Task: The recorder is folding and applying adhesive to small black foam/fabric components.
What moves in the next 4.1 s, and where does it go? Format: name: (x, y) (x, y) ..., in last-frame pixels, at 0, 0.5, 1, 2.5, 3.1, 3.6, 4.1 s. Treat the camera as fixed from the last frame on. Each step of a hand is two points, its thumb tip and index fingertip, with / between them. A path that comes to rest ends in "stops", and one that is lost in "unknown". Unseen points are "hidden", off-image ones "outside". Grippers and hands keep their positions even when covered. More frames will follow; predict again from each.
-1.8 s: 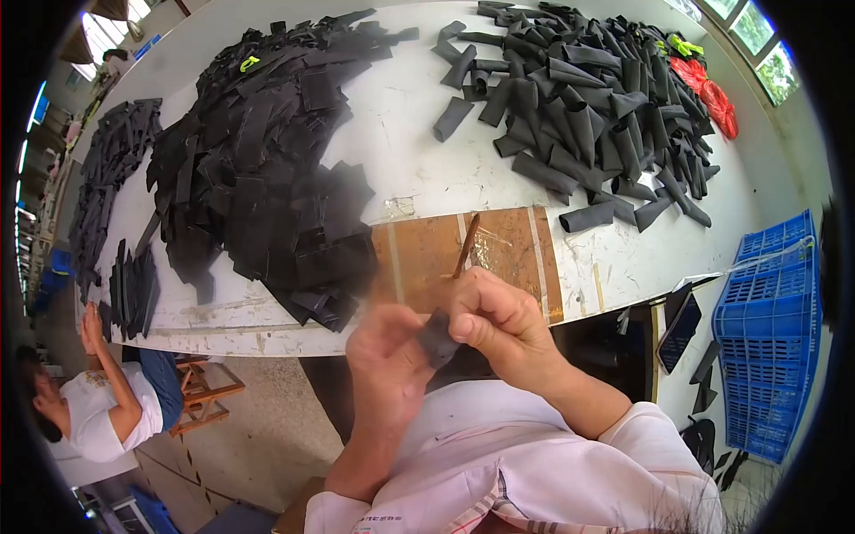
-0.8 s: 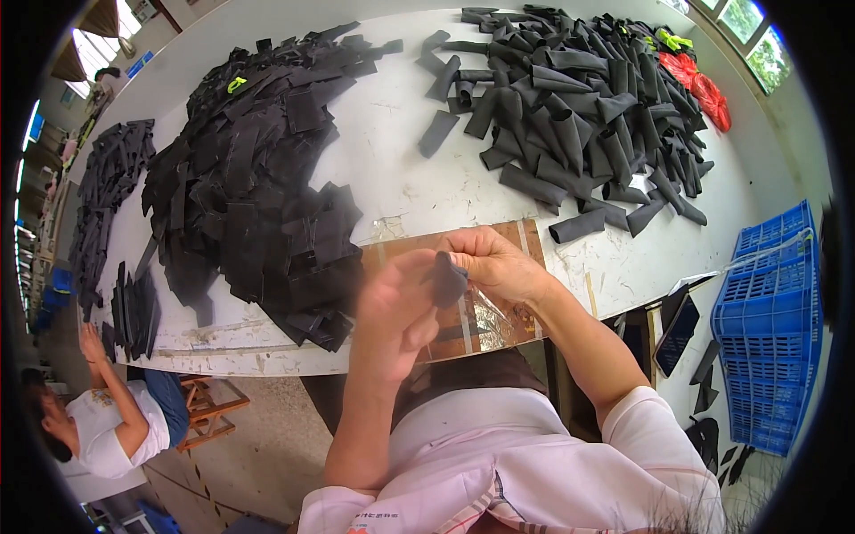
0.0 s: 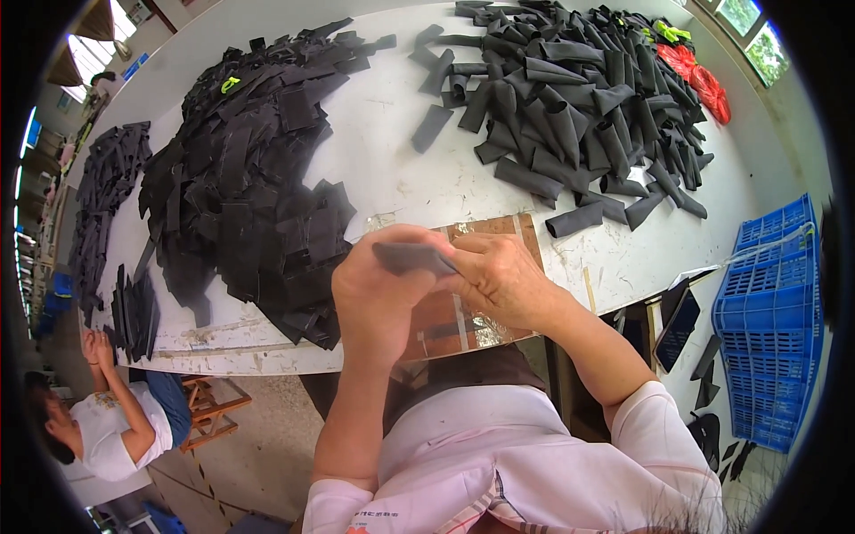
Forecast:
black fabric sleeve: (413, 259) (456, 263) (419, 264) (525, 102) stops
black fabric sleeve: hidden hidden hidden (326, 270) (327, 322) (353, 327) (358, 332)
left hand: (440, 271)/(429, 241) (446, 270)/(443, 237) (397, 263)/(400, 239) (343, 289)/(333, 278) (296, 312)/(304, 316) (347, 386)/(342, 359) (354, 379)/(352, 365)
right hand: (438, 289)/(456, 271) (442, 285)/(451, 273) (439, 289)/(455, 285) (496, 276)/(486, 286) (374, 329)/(374, 325) (365, 324)/(355, 336) (369, 324)/(361, 334)

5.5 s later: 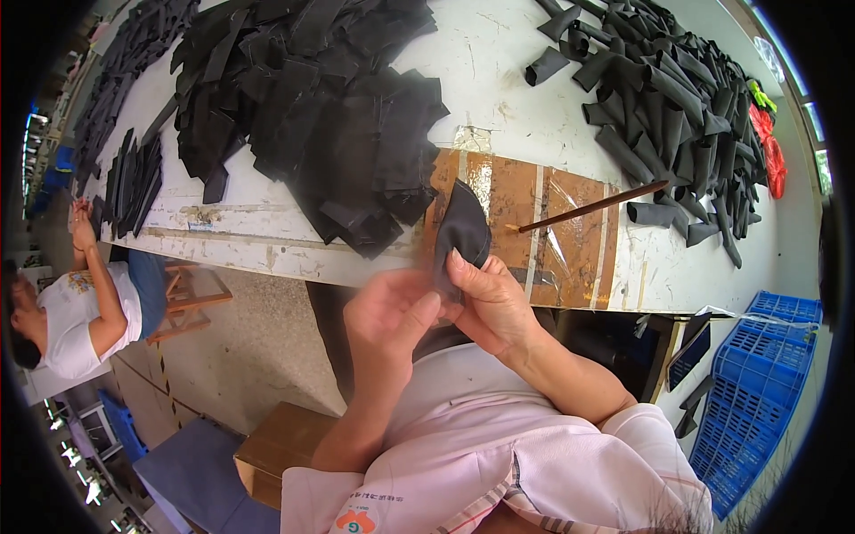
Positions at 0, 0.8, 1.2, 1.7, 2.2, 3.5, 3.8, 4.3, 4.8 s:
black fabric sleeve: (461, 238) (461, 240) (445, 249) (448, 258) (432, 248) (598, 391) (559, 191) (564, 213) (547, 198)
left hand: (432, 297)/(429, 278) (431, 297)/(426, 281) (411, 287)/(406, 285) (418, 294)/(421, 288) (448, 301)/(443, 267) (596, 350)/(643, 268) (527, 176)/(556, 157) (562, 208)/(551, 151) (536, 199)/(532, 180)
right hand: (458, 248)/(441, 267) (454, 253)/(443, 271) (451, 269)/(445, 296) (441, 303)/(442, 285) (462, 284)/(461, 299) (631, 320)/(621, 313) (594, 178)/(588, 212) (565, 183)/(556, 214) (553, 234)/(574, 218)

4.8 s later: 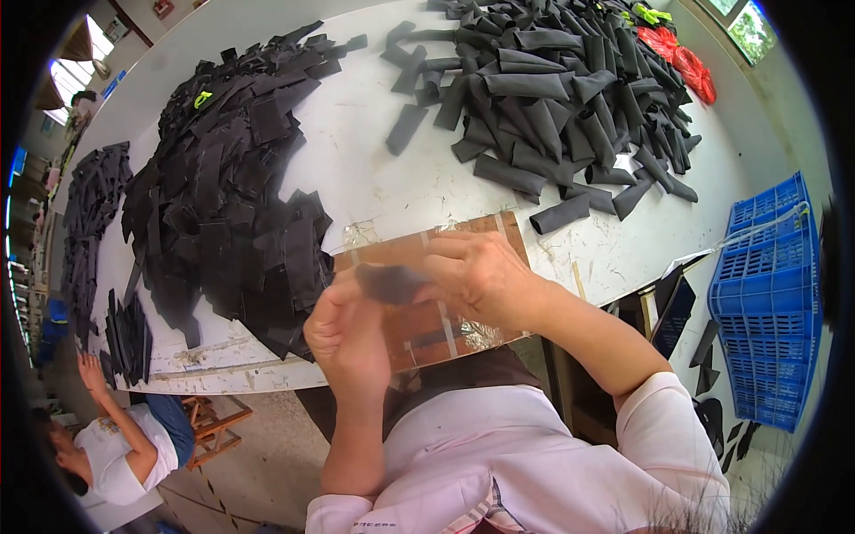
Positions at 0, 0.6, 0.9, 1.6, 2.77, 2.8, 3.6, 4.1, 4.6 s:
black fabric sleeve: (391, 283) (433, 277) (380, 283) hidden hidden hidden hidden hidden hidden
black fabric sleeve: hidden hidden hidden (286, 306) (371, 400) (371, 402) (326, 376) (342, 357) (385, 374)
left hand: (362, 299)/(363, 281) (449, 284)/(444, 261) (316, 278)/(342, 278) (286, 303)/(282, 304) (340, 404)/(343, 388) (340, 405)/(344, 390) (341, 388)/(328, 385) (341, 383)/(327, 371) (390, 391)/(373, 374)
right hand: (422, 303)/(438, 280) (429, 299)/(436, 283) (419, 306)/(445, 291) (442, 338)/(447, 343) (374, 397)/(380, 381) (373, 400)/(379, 383) (355, 373)/(346, 368) (352, 386)/(363, 393) (398, 380)/(409, 371)

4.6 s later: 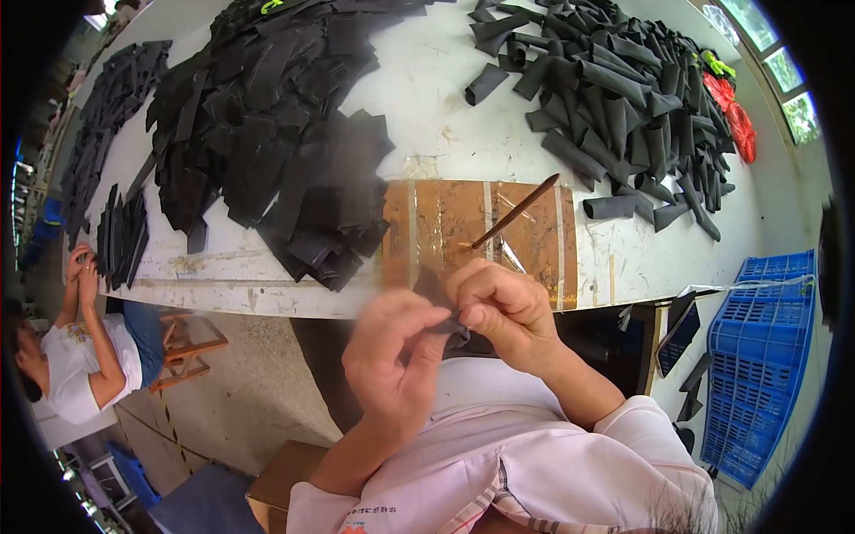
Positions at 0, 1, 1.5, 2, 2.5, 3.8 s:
black fabric sleeve: (444, 310) (482, 181) (538, 225) (522, 203) (501, 198) (499, 206)
left hand: (443, 329)/(433, 306) (450, 169)/(489, 130) (532, 222)/(510, 177) (511, 204)/(514, 189) (536, 203)/(532, 184) (469, 180)/(485, 177)
right hand: (456, 319)/(468, 312) (526, 155)/(527, 197) (506, 180)/(501, 209) (544, 192)/(529, 196) (496, 236)/(505, 217) (495, 238)/(521, 236)

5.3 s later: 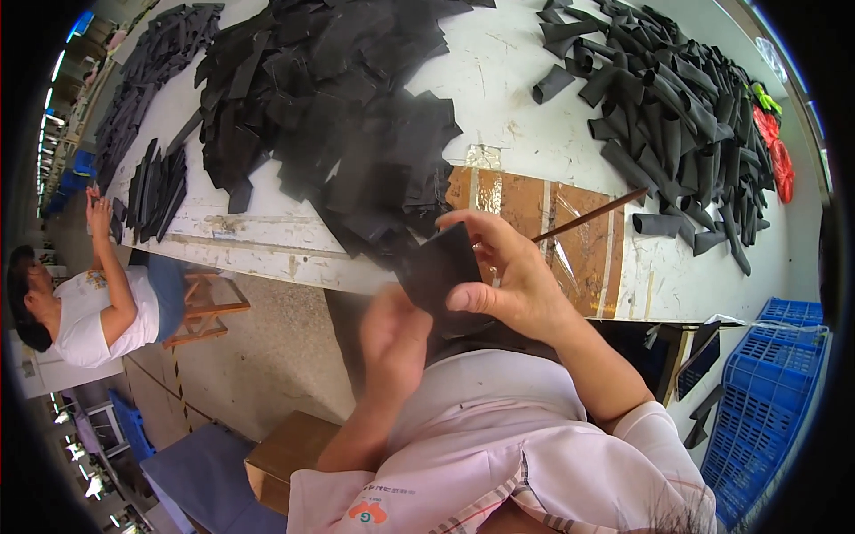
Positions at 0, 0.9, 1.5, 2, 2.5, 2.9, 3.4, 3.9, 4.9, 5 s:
black fabric sleeve: (440, 272) (468, 345) (436, 305) (418, 284) (457, 274) (492, 282) (668, 291) (550, 198) (583, 209) (590, 208)
left hand: (423, 314)/(425, 285) (441, 338)/(446, 325) (418, 321)/(415, 310) (434, 315)/(419, 299) (446, 308)/(436, 281) (496, 323)/(493, 290) (637, 237)/(668, 183) (506, 186)/(547, 153) (602, 225)/(603, 199) (606, 230)/(605, 209)
right hand: (446, 283)/(461, 240) (468, 341)/(476, 328) (459, 323)/(467, 286) (457, 304)/(457, 295) (477, 289)/(479, 309) (522, 300)/(524, 304) (727, 216)/(676, 243) (579, 176)/(575, 217) (567, 240)/(575, 228) (562, 246)/(567, 235)

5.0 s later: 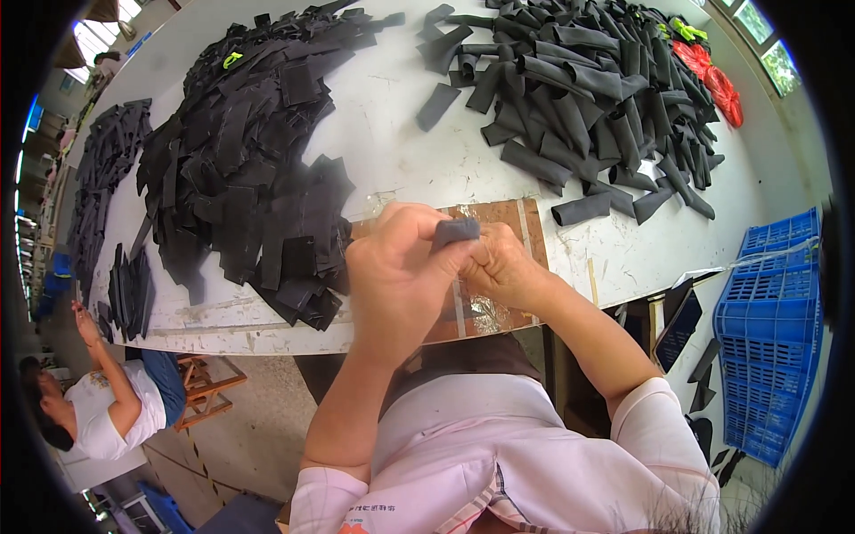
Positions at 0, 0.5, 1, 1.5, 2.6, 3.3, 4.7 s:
black fabric sleeve: (456, 232) (436, 247) (391, 252) (457, 243) hidden hidden hidden
black fabric sleeve: hidden hidden hidden hidden (349, 348) (399, 321) (358, 324)
left hand: (465, 252)/(457, 233) (334, 235)/(362, 226) (345, 247)/(354, 239) (419, 241)/(424, 233) (351, 370)/(344, 369) (352, 382)/(345, 354) (354, 351)/(343, 331)
right hand: (445, 274)/(452, 261) (445, 267)/(459, 251) (423, 277)/(456, 267) (449, 274)/(467, 277) (377, 312)/(365, 355) (372, 332)/(383, 332) (387, 342)/(385, 329)

